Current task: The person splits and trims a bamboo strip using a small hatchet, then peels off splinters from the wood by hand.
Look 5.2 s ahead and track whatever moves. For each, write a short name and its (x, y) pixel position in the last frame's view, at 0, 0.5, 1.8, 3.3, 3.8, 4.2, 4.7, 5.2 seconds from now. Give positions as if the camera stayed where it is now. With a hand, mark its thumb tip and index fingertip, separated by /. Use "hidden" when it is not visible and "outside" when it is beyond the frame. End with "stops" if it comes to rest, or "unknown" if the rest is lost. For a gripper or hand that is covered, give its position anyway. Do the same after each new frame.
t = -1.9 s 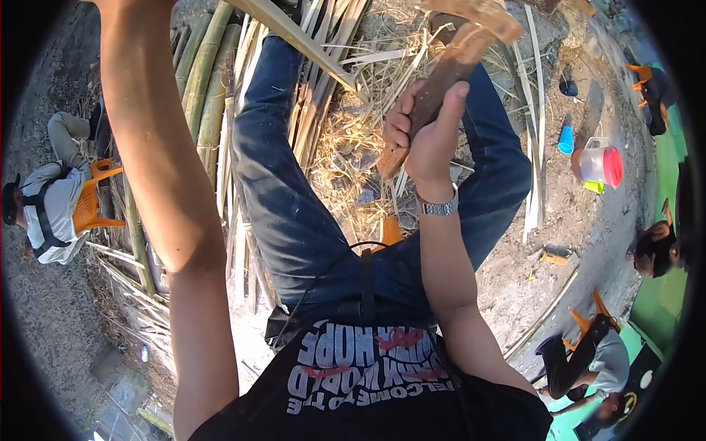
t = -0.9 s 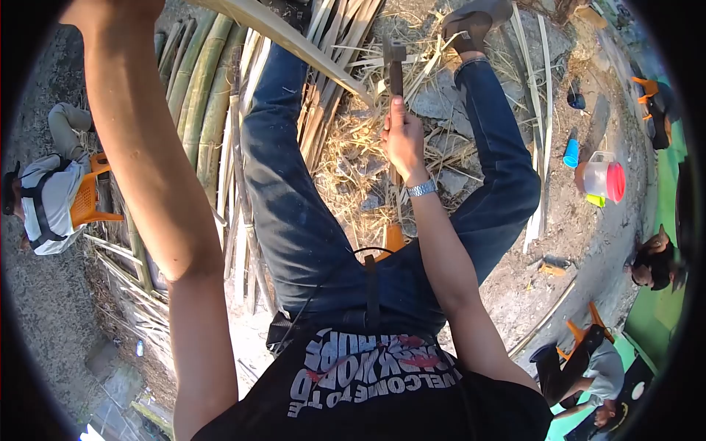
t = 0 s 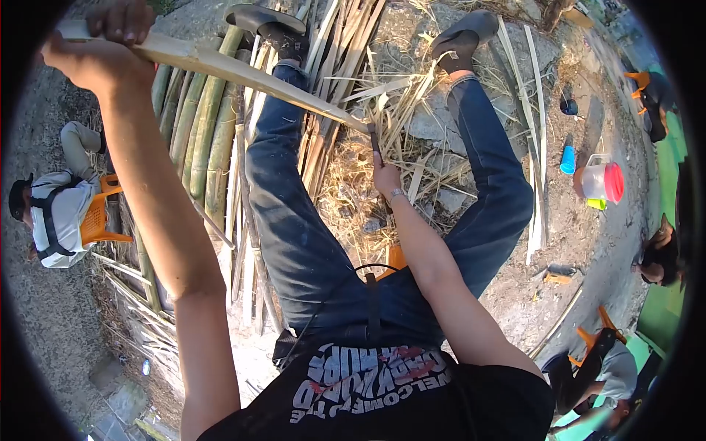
wooden-handled hatchet: (376, 149) (396, 136) (479, 254) (471, 200) (473, 243) (478, 232) (540, 219) (493, 157)
long split bamboo strip: (232, 71) (190, 133) (233, 155) (236, 195) (237, 193) (179, 205) (232, 116) (298, 79)
right hand: (373, 148)/(381, 173) (388, 150)/(392, 166) (488, 271)/(488, 254) (491, 185)/(496, 192) (483, 265)/(487, 255) (466, 240)/(465, 246) (553, 242)/(506, 222) (513, 181)/(447, 214)

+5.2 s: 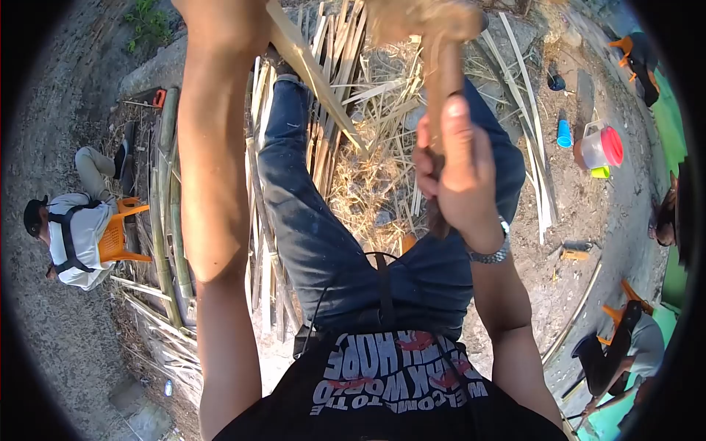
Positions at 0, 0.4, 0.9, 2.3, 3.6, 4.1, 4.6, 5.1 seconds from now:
wooden-handled hatchet: (443, 86) (485, 81) (485, 92) (385, 97) (405, 126) (362, 142) (363, 171) (361, 173)
long split bamboo strip: (292, 46) (325, 49) (375, 33) (267, 83) (264, 83) (256, 90) (253, 86) (243, 92)
left hand: outside outside outside outside/(158, 4) outside/(166, 6) (136, 17)/(139, 47) (143, 11)/(141, 50) (135, 16)/(127, 53)
right hand: (459, 94)/(425, 147) (515, 93)/(454, 143) (506, 100)/(457, 144) (389, 101)/(395, 149) (411, 136)/(383, 148) (360, 149)/(362, 177) (358, 163)/(367, 192) (356, 170)/(369, 191)

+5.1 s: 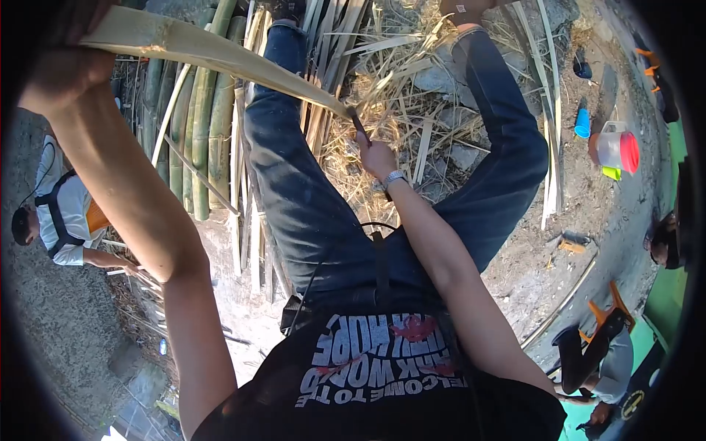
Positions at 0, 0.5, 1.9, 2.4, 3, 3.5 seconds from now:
wooden-handled hatchet: (362, 132) (366, 120) (404, 91) (438, 135) (484, 133) (548, 136)
long split bamboo strip: (204, 49) (191, 66) (70, 73) (27, 164) hidden hidden
right hand: (356, 130)/(369, 153) (357, 122)/(357, 143) (404, 87)/(398, 122) (440, 140)/(422, 168) (502, 156)/(452, 185) (550, 167)/(468, 190)

